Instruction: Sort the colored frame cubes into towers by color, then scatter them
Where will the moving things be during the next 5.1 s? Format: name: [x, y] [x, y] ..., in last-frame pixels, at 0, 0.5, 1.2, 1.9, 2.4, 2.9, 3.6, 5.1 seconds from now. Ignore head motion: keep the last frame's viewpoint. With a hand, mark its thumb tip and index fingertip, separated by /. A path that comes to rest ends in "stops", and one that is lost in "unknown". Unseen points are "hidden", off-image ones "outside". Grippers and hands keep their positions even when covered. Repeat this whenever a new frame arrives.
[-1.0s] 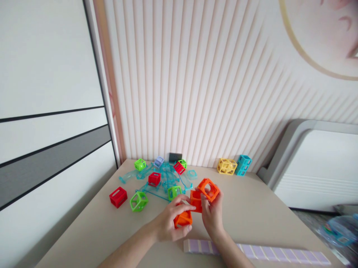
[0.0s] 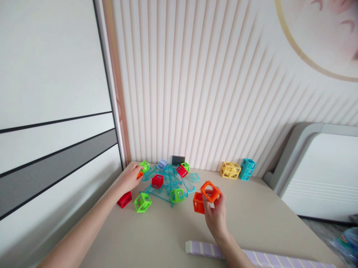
orange frame cube: [139, 175] [139, 182] [135, 183] stops
orange frame cube: [210, 191] [207, 188] [207, 184] [174, 176] stops
yellow frame cube: [234, 173] [234, 173] [234, 173] [234, 173] [234, 173] [224, 177] [204, 183] [192, 210]
yellow frame cube: [235, 167] [235, 167] [235, 167] [235, 167] [235, 167] [232, 167] [204, 173] [194, 196]
yellow frame cube: [225, 173] [225, 173] [225, 173] [225, 173] [225, 173] [222, 175] [191, 183] [178, 208]
yellow frame cube: [227, 166] [227, 166] [227, 166] [227, 166] [227, 166] [224, 167] [192, 172] [180, 195]
left hand: [142, 175]/[145, 171] [144, 181]/[146, 174] [173, 199]/[181, 197] [192, 241]/[196, 229] [193, 251]/[196, 235] [191, 248]/[193, 236] [180, 208]/[186, 199] [175, 207]/[175, 193]
right hand: [205, 194]/[211, 187] [204, 193]/[208, 185] [205, 187]/[209, 183] [175, 179]/[174, 169] [207, 169]/[206, 162] [224, 172]/[224, 169] [206, 193]/[208, 193] [191, 210]/[196, 189]

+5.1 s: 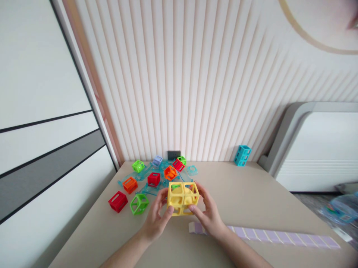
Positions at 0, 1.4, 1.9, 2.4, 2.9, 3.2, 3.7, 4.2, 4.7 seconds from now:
yellow frame cube: [190, 206] [195, 209] [191, 209] [212, 178] [200, 174] [204, 178] stops
yellow frame cube: [191, 193] [190, 196] [182, 202] [182, 198] [185, 201] [179, 192] [188, 172] [192, 160] [190, 160]
yellow frame cube: [176, 208] [168, 219] [167, 233] [167, 220] [170, 224] [167, 216] [165, 211] [167, 211] [169, 215]
yellow frame cube: [176, 194] [174, 204] [176, 220] [170, 204] [175, 207] [168, 198] [165, 193] [169, 192] [171, 197]
left hand: [173, 205]/[172, 190] [167, 200]/[176, 198] [169, 216]/[182, 209] [164, 200]/[171, 199] [169, 203]/[177, 202] [163, 197]/[170, 194] [161, 192]/[168, 186] [162, 195]/[173, 191] [163, 196]/[175, 193]
right hand: [190, 206]/[194, 184] [194, 204]/[193, 190] [191, 209]/[183, 196] [206, 176]/[208, 172] [195, 172]/[196, 169] [180, 188]/[174, 181] [186, 172]/[185, 168] [189, 158]/[190, 154] [191, 166]/[188, 164]

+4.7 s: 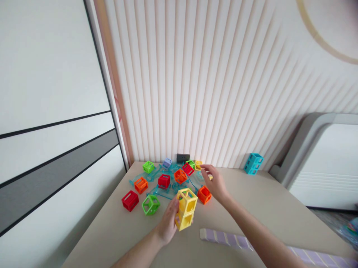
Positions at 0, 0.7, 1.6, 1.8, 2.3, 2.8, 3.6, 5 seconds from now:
yellow frame cube: [185, 219] [187, 229] [147, 188] [145, 173] [160, 163] [161, 167] [162, 169] [161, 170]
yellow frame cube: [187, 200] [197, 216] [187, 221] [181, 229] [176, 232] [176, 226] [176, 226] [176, 217]
teal frame cube: [251, 170] [251, 170] [251, 170] [251, 170] [251, 170] [251, 170] [251, 170] [218, 164]
teal frame cube: [253, 164] [253, 164] [253, 164] [253, 164] [253, 164] [253, 164] [253, 164] [230, 169]
teal frame cube: [256, 158] [256, 158] [256, 158] [256, 158] [256, 158] [256, 158] [256, 158] [244, 173]
left hand: [177, 199]/[188, 196] [188, 223]/[195, 205] [153, 190]/[152, 179] [150, 168]/[148, 167] [163, 164]/[162, 162] [163, 165]/[162, 162] [164, 167]/[163, 158] [198, 233]/[210, 225]
right hand: [202, 170]/[199, 168] [193, 233]/[194, 205] [191, 237]/[185, 207] [187, 245]/[177, 214] [177, 252]/[172, 216] [176, 245]/[170, 218] [175, 253]/[170, 219] [243, 171]/[238, 173]

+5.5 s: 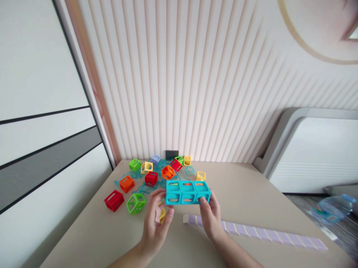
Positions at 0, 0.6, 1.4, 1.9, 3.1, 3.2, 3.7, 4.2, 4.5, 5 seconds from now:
teal frame cube: [173, 193] [167, 206] [169, 202] [146, 182] [157, 188] stops
teal frame cube: [188, 192] [182, 204] [184, 200] [185, 201] [189, 182] [188, 174] [186, 170] [187, 172] [187, 173] [186, 169]
teal frame cube: [202, 191] [196, 203] [200, 209] [203, 213] [202, 190] [199, 179] [192, 166] [192, 169] [192, 169] [192, 164]
left hand: [170, 207]/[169, 195] [176, 211]/[178, 206] [176, 208]/[180, 203] [153, 184]/[156, 183] [158, 191]/[159, 187] [157, 191]/[160, 185] [157, 191]/[159, 182] [158, 191]/[160, 179] stops
right hand: [202, 196]/[198, 190] [186, 215]/[185, 220] [189, 212]/[194, 196] [192, 214]/[198, 196] [193, 190]/[194, 186] [192, 181]/[193, 178] [189, 170]/[193, 172] [189, 175]/[192, 177] [189, 174]/[193, 177] [189, 169]/[192, 172]

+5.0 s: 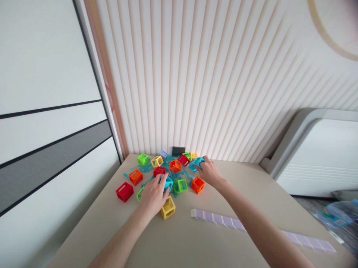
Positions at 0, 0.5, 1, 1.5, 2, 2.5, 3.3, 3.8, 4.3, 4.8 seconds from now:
teal frame cube: [200, 162] [199, 160] hidden hidden hidden [200, 162] [202, 164] [206, 163] [207, 159] [209, 158]
left hand: [166, 185]/[168, 174] [166, 185]/[169, 174] [166, 186]/[169, 174] [166, 186]/[168, 174] [166, 185]/[168, 174] [167, 185]/[168, 175] [190, 171]/[194, 162] [196, 172]/[198, 163] [196, 169]/[196, 165] [200, 166]/[207, 153]
right hand: [196, 166]/[199, 169] [202, 165]/[198, 166] [200, 168]/[198, 170] [196, 173]/[198, 173] [196, 172]/[198, 172] [197, 168]/[197, 167] [199, 170]/[198, 170] [202, 168]/[199, 170] [203, 163]/[201, 163] [204, 159]/[202, 161]

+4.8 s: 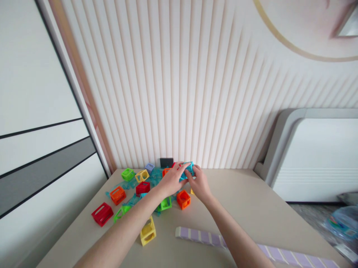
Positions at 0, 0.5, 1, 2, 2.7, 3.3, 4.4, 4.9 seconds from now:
teal frame cube: [189, 169] [164, 160] [164, 164] [155, 167] stops
purple and white snake puzzle: [260, 251] [260, 251] [260, 251] [210, 185] [212, 205] [198, 209] stops
left hand: [185, 177]/[190, 163] [164, 164]/[164, 158] [165, 167]/[164, 161] [152, 198]/[156, 189] [158, 222]/[157, 218] [161, 221]/[163, 214] [161, 235]/[164, 216] [165, 222]/[166, 218]
right hand: [187, 170]/[186, 173] [176, 184]/[172, 180] [178, 224]/[175, 212] [178, 195]/[171, 185] [182, 223]/[190, 208] [185, 217]/[182, 200] [182, 206]/[180, 202] [182, 206]/[181, 207]

